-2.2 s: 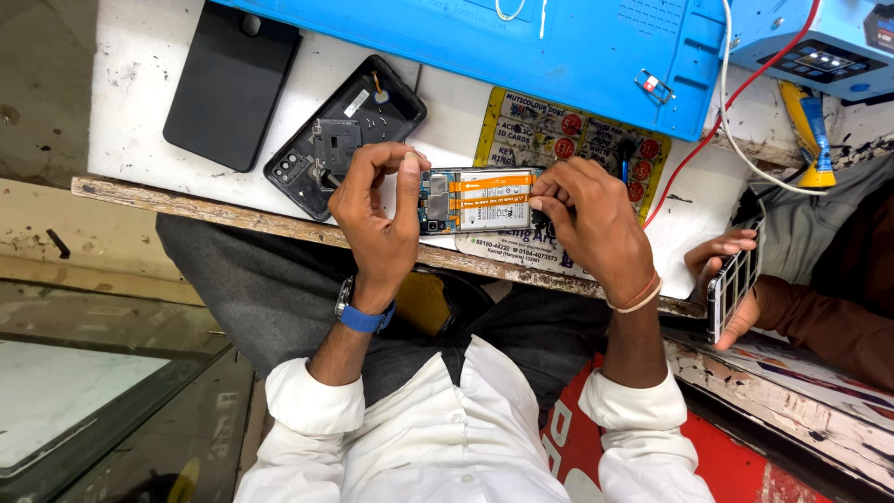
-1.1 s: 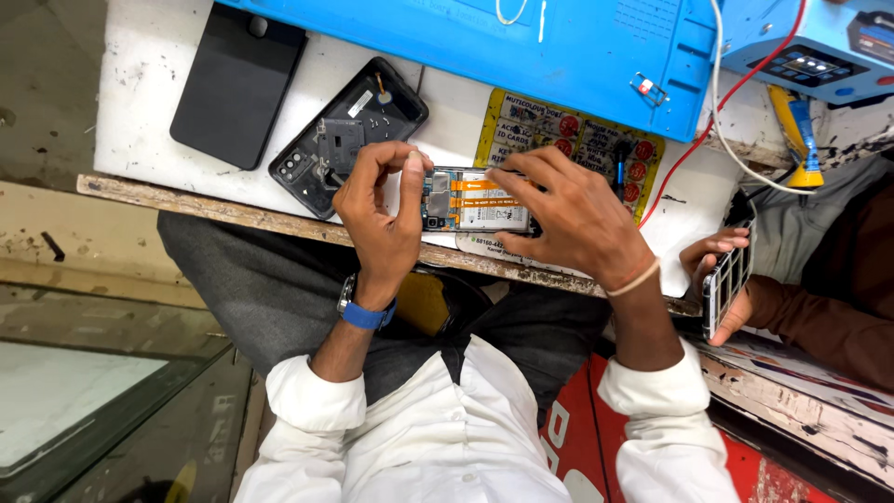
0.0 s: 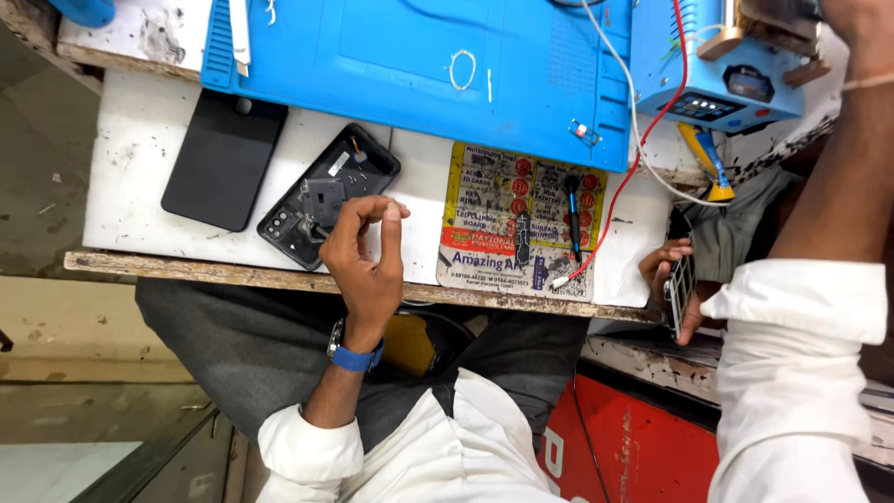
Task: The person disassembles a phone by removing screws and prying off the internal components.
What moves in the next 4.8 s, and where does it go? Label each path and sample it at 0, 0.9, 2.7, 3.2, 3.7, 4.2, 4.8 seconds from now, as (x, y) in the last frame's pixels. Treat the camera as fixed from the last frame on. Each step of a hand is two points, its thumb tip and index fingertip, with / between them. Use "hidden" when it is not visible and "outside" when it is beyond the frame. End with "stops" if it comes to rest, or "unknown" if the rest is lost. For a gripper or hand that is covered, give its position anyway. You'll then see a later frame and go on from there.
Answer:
opened phone with exposed battery: (779, 14) hidden (749, 7) stops
small gray phone speaker cover: (521, 238) (521, 238) (516, 178) (519, 129) (523, 79) stops
right hand: (787, 76)/(792, 66) (765, 131)/(781, 115) (529, 190)/(539, 185) unknown

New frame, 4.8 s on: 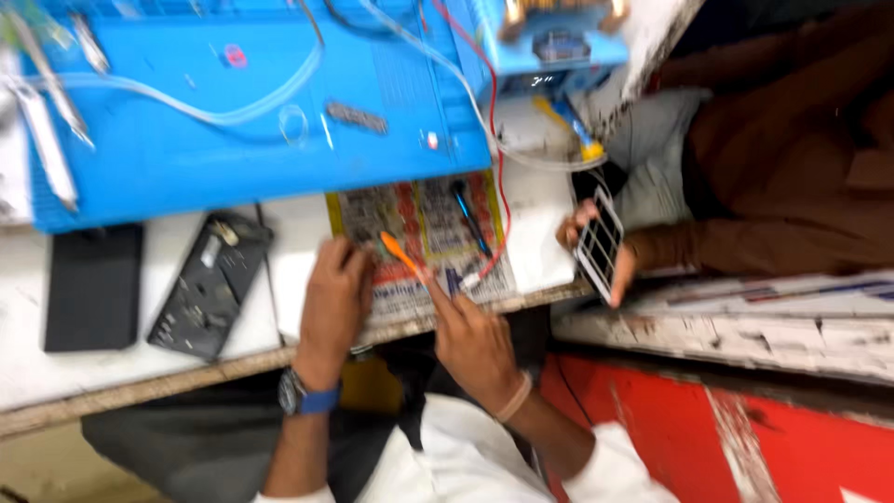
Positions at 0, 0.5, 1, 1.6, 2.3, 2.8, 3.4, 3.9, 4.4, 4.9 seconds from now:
orange and blue toothbrush: (418, 271) (416, 289) (405, 293) (400, 300) (396, 278) (405, 274) (402, 284) (412, 279) (401, 304) (405, 300)
right hand: (444, 319)/(431, 277) (431, 324)/(422, 282) (420, 324)/(415, 281) (408, 330)/(407, 294) (405, 320)/(404, 289) (413, 314)/(415, 286) (414, 324)/(410, 298) (418, 309)/(417, 273) (407, 325)/(403, 293) (412, 314)/(407, 281)

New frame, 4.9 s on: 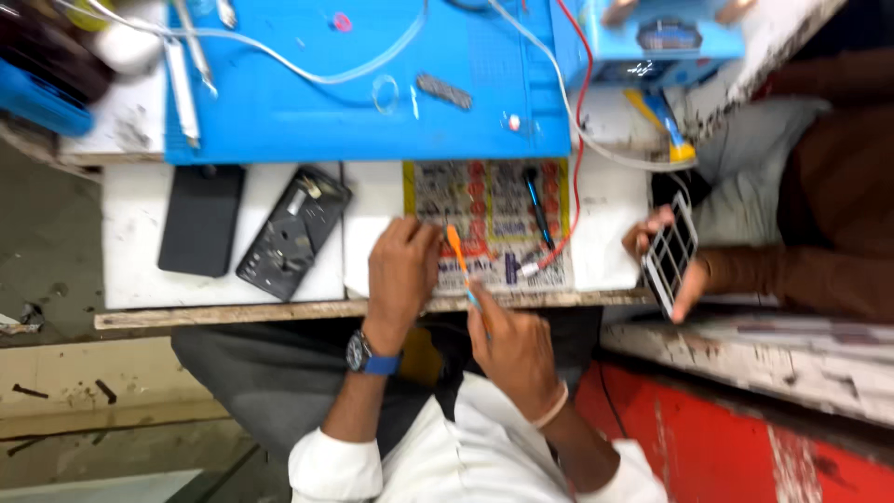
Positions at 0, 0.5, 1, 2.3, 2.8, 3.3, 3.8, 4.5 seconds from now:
orange and blue toothbrush: (468, 285) (469, 286) (467, 289) (467, 296) (464, 289) (466, 283) (456, 263) (489, 278)
small circuit board: hidden hidden hidden (431, 245) (431, 227) (431, 222) (431, 218) (442, 227)
left hand: (438, 235)/(436, 230) (431, 241)/(430, 234) (495, 485)/(513, 457) (436, 240)/(433, 237) (423, 230)/(426, 221) (426, 233)/(427, 225) (431, 240)/(430, 232) (433, 236)/(430, 230)
right hand: (472, 300)/(473, 267) (474, 307)/(474, 280) (468, 303)/(469, 275) (472, 316)/(471, 287) (466, 301)/(466, 276) (466, 294)/(468, 272) (462, 300)/(463, 275) (490, 298)/(493, 273)

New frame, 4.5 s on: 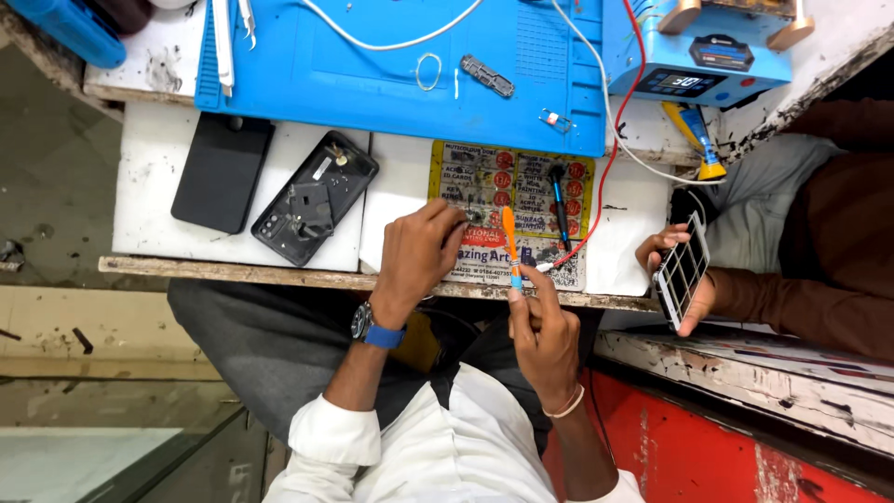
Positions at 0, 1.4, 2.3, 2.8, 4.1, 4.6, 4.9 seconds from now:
orange and blue toothbrush: (514, 271) (491, 270) (490, 264) (482, 266) (477, 280) (477, 267) (484, 280)
small circuit board: (474, 215) hidden hidden (460, 224) stops
right hand: (513, 290)/(518, 267) (491, 296)/(498, 268) (491, 285)/(498, 260) (480, 290)/(488, 266) (478, 300)/(482, 278) (475, 284)/(479, 265) (483, 298)/(487, 280)

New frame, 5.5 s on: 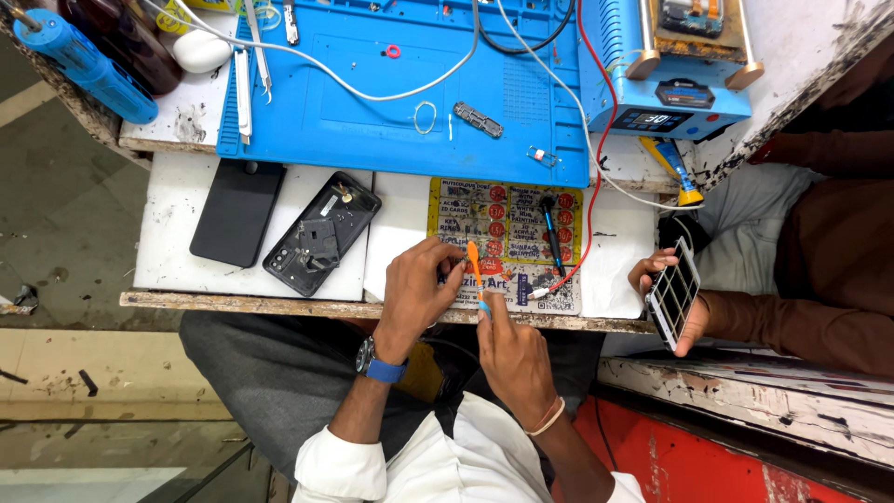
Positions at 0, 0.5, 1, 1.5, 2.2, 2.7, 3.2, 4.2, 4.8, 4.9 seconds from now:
orange and blue toothbrush: (482, 300) (486, 305) (496, 299) (505, 289) (510, 286) (509, 280) (511, 281) (507, 279) (517, 288) (514, 286)
right hand: (481, 315)/(485, 295) (485, 322)/(488, 301) (495, 314)/(499, 296) (509, 308)/(511, 288) (519, 293)/(517, 273) (519, 289)/(513, 270) (521, 285)/(519, 269) (521, 282)/(520, 271) (528, 290)/(529, 278) (526, 289)/(527, 277)

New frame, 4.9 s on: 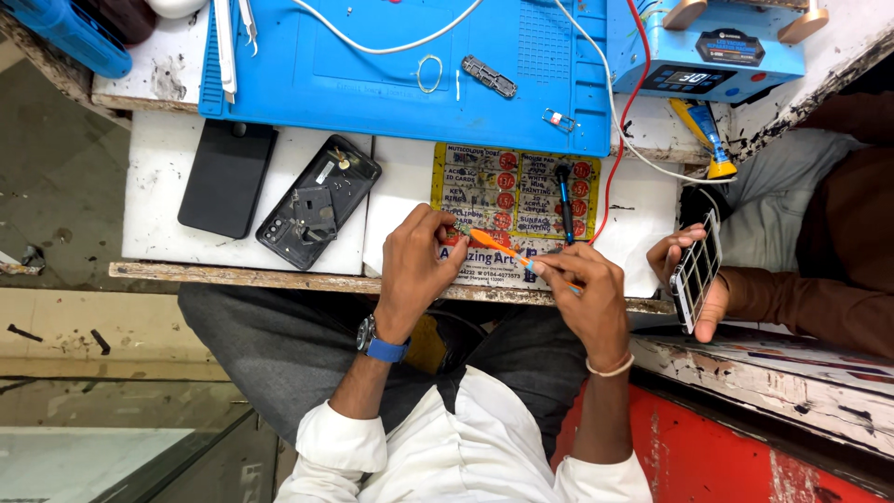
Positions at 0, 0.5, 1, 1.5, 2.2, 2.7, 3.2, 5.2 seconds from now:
orange and blue toothbrush: (524, 261) (526, 266) (521, 261) (512, 252) (526, 254) (525, 258) (519, 254) (562, 206)
right hand: (537, 265)/(538, 252) (540, 269)/(541, 256) (533, 264)/(536, 253) (522, 254)/(526, 245) (542, 257)/(542, 250) (538, 260)/(541, 253) (534, 257)/(536, 251) unknown

